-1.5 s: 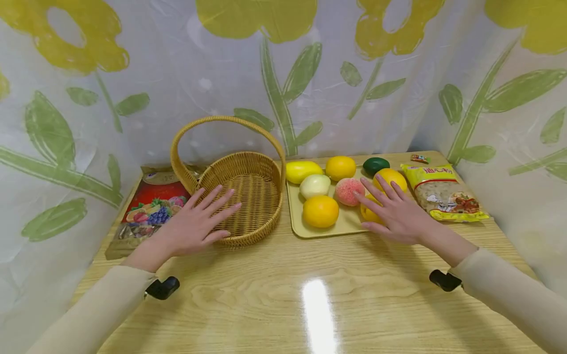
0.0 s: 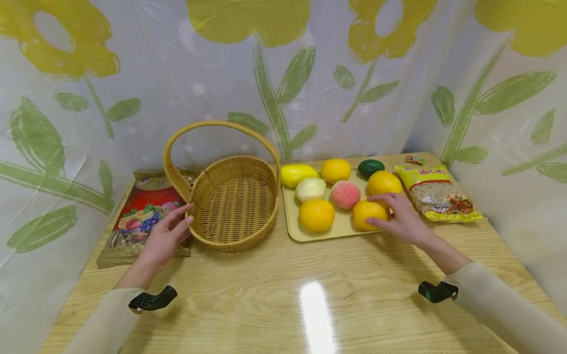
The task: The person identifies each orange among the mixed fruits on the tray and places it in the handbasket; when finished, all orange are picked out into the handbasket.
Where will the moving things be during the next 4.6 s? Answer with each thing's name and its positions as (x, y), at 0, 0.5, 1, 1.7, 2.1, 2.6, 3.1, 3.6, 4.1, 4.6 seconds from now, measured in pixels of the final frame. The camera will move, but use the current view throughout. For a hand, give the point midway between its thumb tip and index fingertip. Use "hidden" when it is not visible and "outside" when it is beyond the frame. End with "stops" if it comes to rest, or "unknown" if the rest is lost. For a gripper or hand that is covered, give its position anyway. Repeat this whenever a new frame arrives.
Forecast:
orange: (370, 214) (369, 216) (361, 208) (305, 210) (251, 205) (239, 185) (237, 187) (238, 187) (243, 188) (243, 188)
right hand: (360, 210) (356, 209) (346, 203) (289, 202) (236, 194) (226, 173) (226, 176) (224, 173) (218, 205) (330, 197)

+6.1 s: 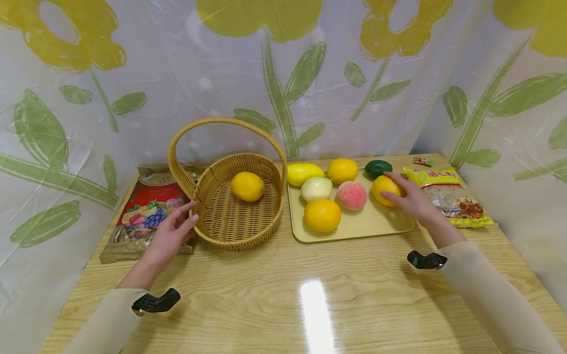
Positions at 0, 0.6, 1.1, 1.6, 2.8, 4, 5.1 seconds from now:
orange: (387, 191) (387, 195) (390, 195) (386, 197) (357, 197) (294, 193) (227, 208)
right hand: (374, 181) (374, 185) (377, 186) (371, 189) (342, 188) (282, 178) (209, 201)

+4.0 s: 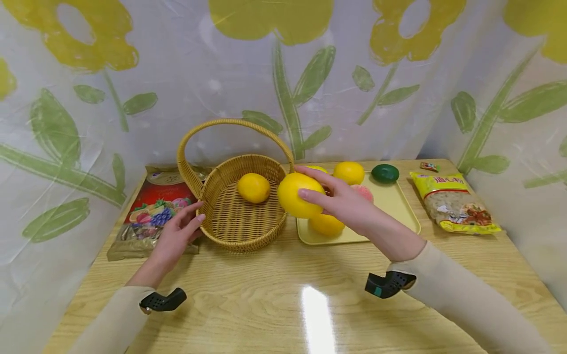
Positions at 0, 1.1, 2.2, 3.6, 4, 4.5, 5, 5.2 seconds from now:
orange: (301, 195) (233, 208) (232, 199) (239, 195) stops
right hand: (290, 180) (215, 201) (216, 189) (351, 216) (337, 214) (324, 210) (324, 217) (324, 218)

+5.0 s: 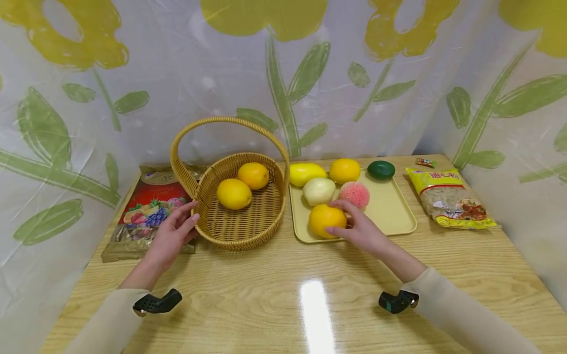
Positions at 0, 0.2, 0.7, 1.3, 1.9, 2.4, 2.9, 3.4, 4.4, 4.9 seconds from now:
orange: (328, 221) (331, 222) (333, 222) (333, 223) (333, 223) (324, 216) (287, 195) (236, 185) (231, 209) (228, 215)
right hand: (320, 215) (320, 216) (320, 218) (318, 218) (318, 216) (308, 208) (271, 186) (218, 175) (213, 206) (211, 215)

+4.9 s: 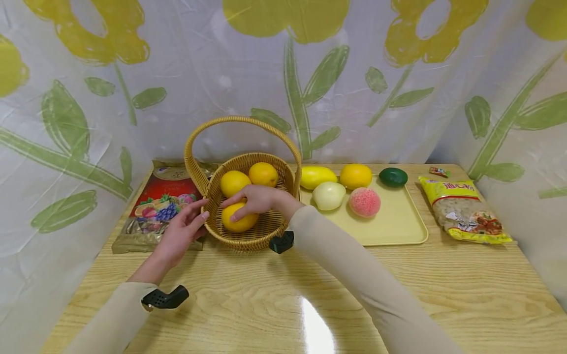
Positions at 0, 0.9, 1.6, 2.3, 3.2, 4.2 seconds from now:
right hand: (220, 213) (219, 214) (321, 178) (361, 163) (346, 168) (347, 173)

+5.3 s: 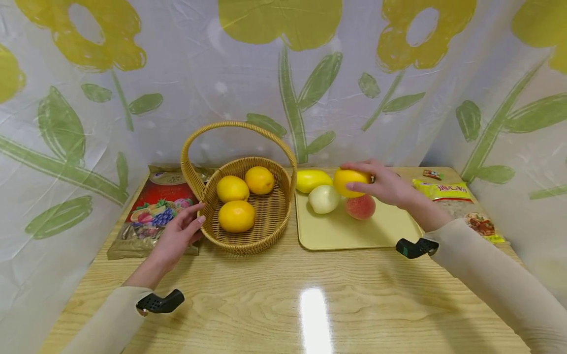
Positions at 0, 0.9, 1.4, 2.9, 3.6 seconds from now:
orange: (352, 182) (292, 212) (263, 205) (260, 214) (265, 215)
right hand: (336, 177) (276, 205) (247, 198) (245, 211) (249, 213)

